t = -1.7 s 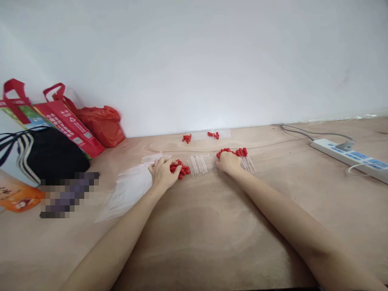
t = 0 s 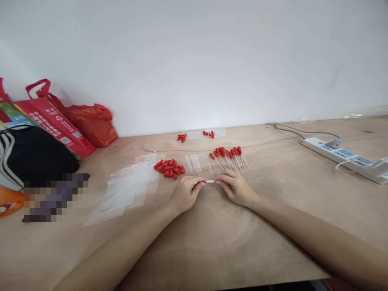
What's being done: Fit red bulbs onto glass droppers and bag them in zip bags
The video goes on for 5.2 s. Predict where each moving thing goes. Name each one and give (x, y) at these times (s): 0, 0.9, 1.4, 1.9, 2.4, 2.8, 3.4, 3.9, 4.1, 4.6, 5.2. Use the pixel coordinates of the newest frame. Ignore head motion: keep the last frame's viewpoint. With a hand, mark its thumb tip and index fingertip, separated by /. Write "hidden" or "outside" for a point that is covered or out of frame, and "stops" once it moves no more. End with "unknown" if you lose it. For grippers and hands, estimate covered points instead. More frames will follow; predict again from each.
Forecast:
red rubber bulb: (202, 184) (203, 192) (204, 190) (238, 152) hidden hidden hidden hidden hidden hidden hidden
glass dropper tube: (212, 182) (212, 190) (211, 188) (241, 161) hidden hidden hidden hidden hidden hidden hidden
red rubber bulb: hidden hidden hidden hidden hidden hidden (196, 181) (201, 181) (201, 181) (202, 188) (200, 192)
glass dropper tube: hidden hidden hidden hidden hidden hidden (217, 161) (214, 180) (211, 180) (212, 186) (212, 190)
left hand: (205, 183)/(207, 185) (209, 193)/(209, 194) (207, 190)/(208, 189) (186, 175)/(182, 167) (182, 172)/(179, 168) (178, 168)/(179, 169) (199, 184)/(197, 181) (203, 184)/(206, 183) (202, 183)/(205, 183) (205, 188)/(205, 191) (206, 192)/(205, 194)
right hand: (219, 183)/(213, 181) (215, 190)/(215, 193) (216, 189)/(214, 190) (235, 156)/(235, 155) (223, 157)/(224, 158) (214, 161)/(215, 161) (225, 165)/(219, 163) (223, 180)/(218, 180) (222, 182)/(216, 183) (225, 183)/(216, 185) (220, 188)/(217, 191)

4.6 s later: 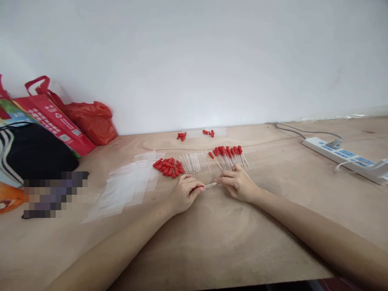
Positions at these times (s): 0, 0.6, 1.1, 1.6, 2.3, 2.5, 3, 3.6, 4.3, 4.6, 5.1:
red rubber bulb: (201, 187) (199, 190) (200, 185) (237, 152) hidden hidden hidden hidden hidden hidden hidden
glass dropper tube: (211, 185) (210, 189) (208, 186) (240, 160) hidden hidden hidden hidden hidden hidden hidden
red rubber bulb: hidden hidden hidden hidden hidden hidden (183, 170) (202, 183) (202, 188) (201, 191) (202, 187)
glass dropper tube: hidden hidden hidden hidden hidden hidden (217, 151) (213, 181) (211, 188) stops
left hand: (203, 187)/(204, 190) (204, 191)/(204, 193) (204, 187)/(204, 186) (182, 171)/(175, 160) (183, 174)/(174, 169) (182, 173)/(173, 173) (182, 173)/(181, 175) (201, 185)/(206, 182) (204, 189)/(207, 191) stops
right hand: (223, 182)/(215, 184) (218, 187)/(216, 190) (213, 190)/(215, 191) (234, 156)/(234, 154) (209, 160)/(212, 160) (209, 159)/(211, 161) (220, 156)/(217, 156) (221, 183)/(215, 182) (218, 189)/(214, 189) (216, 190)/(216, 194) (214, 190)/(214, 193)

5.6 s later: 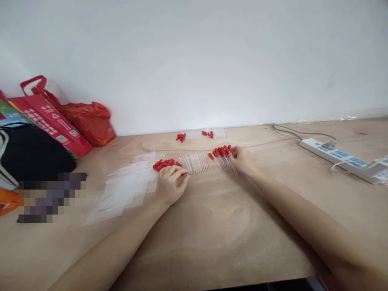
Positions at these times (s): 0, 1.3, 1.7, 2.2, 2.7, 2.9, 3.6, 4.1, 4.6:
red rubber bulb: hidden (184, 172) (195, 179) (201, 180) (201, 188) (201, 189) (200, 185) hidden hidden
glass dropper tube: hidden (209, 156) (221, 176) (211, 179) (210, 187) (211, 188) (210, 185) hidden hidden
left hand: (188, 175)/(187, 173) (185, 174)/(185, 170) (199, 182)/(195, 179) (200, 181)/(206, 180) (204, 189)/(207, 190) (206, 191)/(207, 191) (202, 185)/(203, 178) (180, 174)/(175, 168) (180, 171)/(177, 169)
right hand: (230, 155)/(229, 153) (212, 161)/(212, 163) (229, 180)/(223, 180) (218, 182)/(215, 183) (219, 187)/(214, 189) (219, 188)/(214, 191) (213, 184)/(213, 186) (216, 156)/(220, 158) (213, 157)/(215, 160)

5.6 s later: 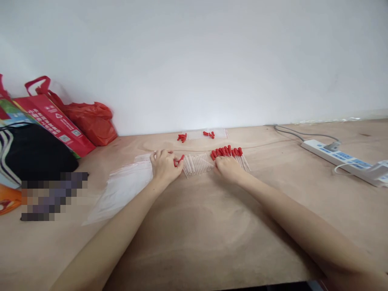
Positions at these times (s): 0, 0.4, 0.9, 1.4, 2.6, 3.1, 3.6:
red rubber bulb: (181, 159) (200, 191) (201, 185) (202, 185) (200, 186) hidden hidden
glass dropper tube: hidden (220, 186) (215, 183) (211, 185) (207, 187) hidden hidden
left hand: (183, 163)/(180, 166) (198, 191)/(197, 190) (203, 187)/(202, 187) (202, 185)/(205, 186) (203, 187)/(204, 189) (178, 169)/(174, 161) (179, 171)/(176, 167)
right hand: (217, 167)/(217, 167) (229, 186)/(232, 187) (220, 183)/(222, 184) (217, 184)/(219, 186) (210, 188)/(211, 191) (218, 160)/(218, 162) (212, 161)/(214, 159)

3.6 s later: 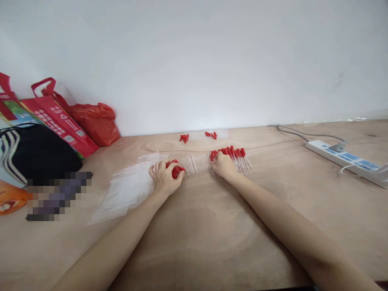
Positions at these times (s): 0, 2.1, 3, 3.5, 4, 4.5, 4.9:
red rubber bulb: hidden (199, 186) (201, 181) (205, 186) (206, 189) (207, 193) (206, 182)
glass dropper tube: hidden (208, 155) (217, 186) (214, 186) (215, 189) (214, 193) (216, 186)
left hand: (182, 171)/(179, 167) (200, 187)/(202, 186) (203, 183)/(204, 183) (207, 187)/(208, 187) (209, 190)/(208, 191) (211, 194)/(210, 193) (205, 187)/(205, 178)
right hand: (214, 162)/(217, 159) (213, 159)/(215, 159) (222, 185)/(225, 187) (218, 187)/(221, 189) (218, 188)/(220, 191) (216, 191)/(218, 195) (220, 187)/(220, 190)

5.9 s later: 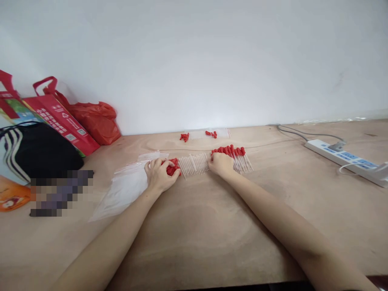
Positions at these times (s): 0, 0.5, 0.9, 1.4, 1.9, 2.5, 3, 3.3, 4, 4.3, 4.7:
red rubber bulb: hidden hidden (188, 174) (203, 185) (204, 188) (204, 190) (204, 192) (205, 186) (210, 154) stops
glass dropper tube: hidden hidden (213, 155) (214, 184) (212, 187) (212, 188) (211, 191) (210, 187) (213, 163) hidden hidden
left hand: (178, 169)/(174, 167) (180, 171)/(176, 168) (189, 176)/(190, 171) (205, 187)/(206, 187) (207, 189)/(207, 189) (207, 190)/(207, 192) (208, 192)/(208, 194) (207, 187)/(207, 189) (189, 175)/(179, 164) (177, 167)/(175, 165) (172, 165)/(174, 162)
right hand: (212, 159)/(213, 162) (207, 160)/(209, 159) (217, 160)/(216, 160) (223, 187)/(215, 184) (220, 188)/(213, 186) (217, 187)/(213, 188) (215, 189)/(214, 192) (213, 188)/(212, 189) (213, 160)/(213, 157) (209, 158)/(210, 159) (207, 158)/(209, 159)

